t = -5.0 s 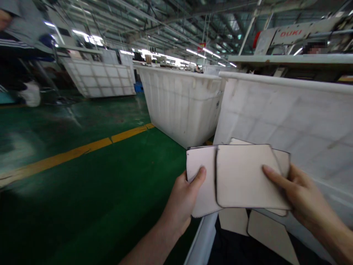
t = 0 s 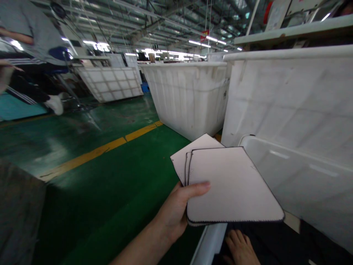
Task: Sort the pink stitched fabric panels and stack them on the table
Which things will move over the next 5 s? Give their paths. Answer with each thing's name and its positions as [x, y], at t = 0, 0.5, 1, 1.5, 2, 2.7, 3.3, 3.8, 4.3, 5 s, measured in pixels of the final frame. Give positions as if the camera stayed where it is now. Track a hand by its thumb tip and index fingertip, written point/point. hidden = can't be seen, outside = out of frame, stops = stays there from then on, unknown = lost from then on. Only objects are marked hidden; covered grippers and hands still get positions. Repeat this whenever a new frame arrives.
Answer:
stack of pink stitched fabric panels: [229, 184] [228, 183] [226, 185] [234, 168] [238, 172] [225, 184] [227, 183] [227, 183] [229, 182] [241, 184]
left hand: [210, 185]/[207, 174] [210, 183]/[211, 176] [209, 175]/[210, 169] [218, 195]/[207, 143] [228, 184]/[218, 155] [211, 169]/[209, 168] [214, 167]/[210, 166] [215, 168]/[211, 165] [218, 168]/[217, 168] [217, 167]/[219, 171]

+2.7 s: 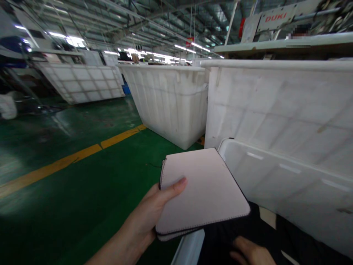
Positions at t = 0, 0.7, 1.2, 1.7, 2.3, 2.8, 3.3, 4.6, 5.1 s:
stack of pink stitched fabric panels: [203, 193] [204, 193] [204, 192] [206, 192] [218, 192] [218, 193] [219, 193] [219, 190] [219, 190]
left hand: [187, 178]/[189, 176] [190, 177]/[189, 174] [190, 178]/[190, 173] [193, 178]/[195, 176] [193, 177]/[197, 179] [192, 176]/[195, 176] [193, 175]/[194, 176] [193, 176]/[196, 173] [196, 184]/[200, 177]

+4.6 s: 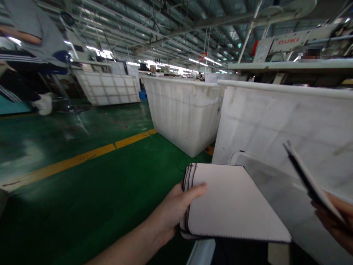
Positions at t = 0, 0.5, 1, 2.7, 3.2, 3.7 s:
stack of pink stitched fabric panels: [232, 202] [230, 203] [225, 205] [244, 208] [238, 206] [240, 207]
left hand: [208, 186]/[209, 184] [212, 194]/[213, 187] [209, 192]/[208, 186] [210, 179]/[215, 185] [210, 191]/[214, 188] [211, 191]/[214, 186]
right hand: [322, 196]/[306, 183] [263, 204]/[250, 200] outside [241, 165]/[250, 169] outside/[254, 258] outside/[221, 246]

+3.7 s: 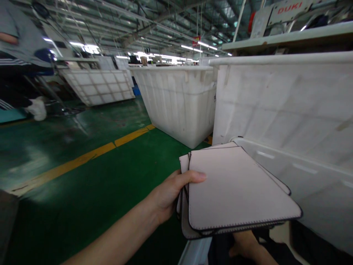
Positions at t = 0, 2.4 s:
stack of pink stitched fabric panels: [237, 190] [247, 160]
right hand: [237, 256]/[224, 225] [246, 206]/[249, 177]

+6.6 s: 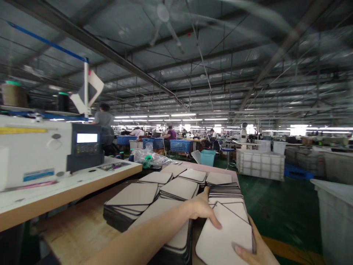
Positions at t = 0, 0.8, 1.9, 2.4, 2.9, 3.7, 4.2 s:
stack of pink stitched fabric panels: [226, 225] [231, 220] [225, 207] [223, 209] [219, 203] hidden hidden
left hand: [223, 234]/[213, 192] [228, 225]/[219, 184] [221, 247]/[230, 197] [222, 225]/[224, 205] [222, 210]/[227, 199] unknown
right hand: [239, 243]/[247, 216] [243, 225]/[247, 203] [232, 197]/[230, 211] [229, 231]/[231, 210] [232, 229]/[238, 213] unknown

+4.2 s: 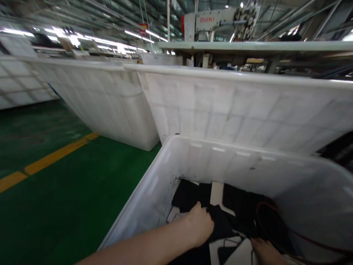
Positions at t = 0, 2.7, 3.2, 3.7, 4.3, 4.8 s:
small bunch of pink stitched fabric panels: [234, 252] [191, 202] [185, 190] [154, 206] [123, 210] [133, 200]
left hand: [204, 236]/[206, 228] [147, 188]/[164, 199] unknown
right hand: outside/[243, 247] [194, 188]/[200, 180] [193, 179]/[198, 181] [162, 196]/[177, 191] [103, 227]/[119, 182] [187, 248]/[183, 230]

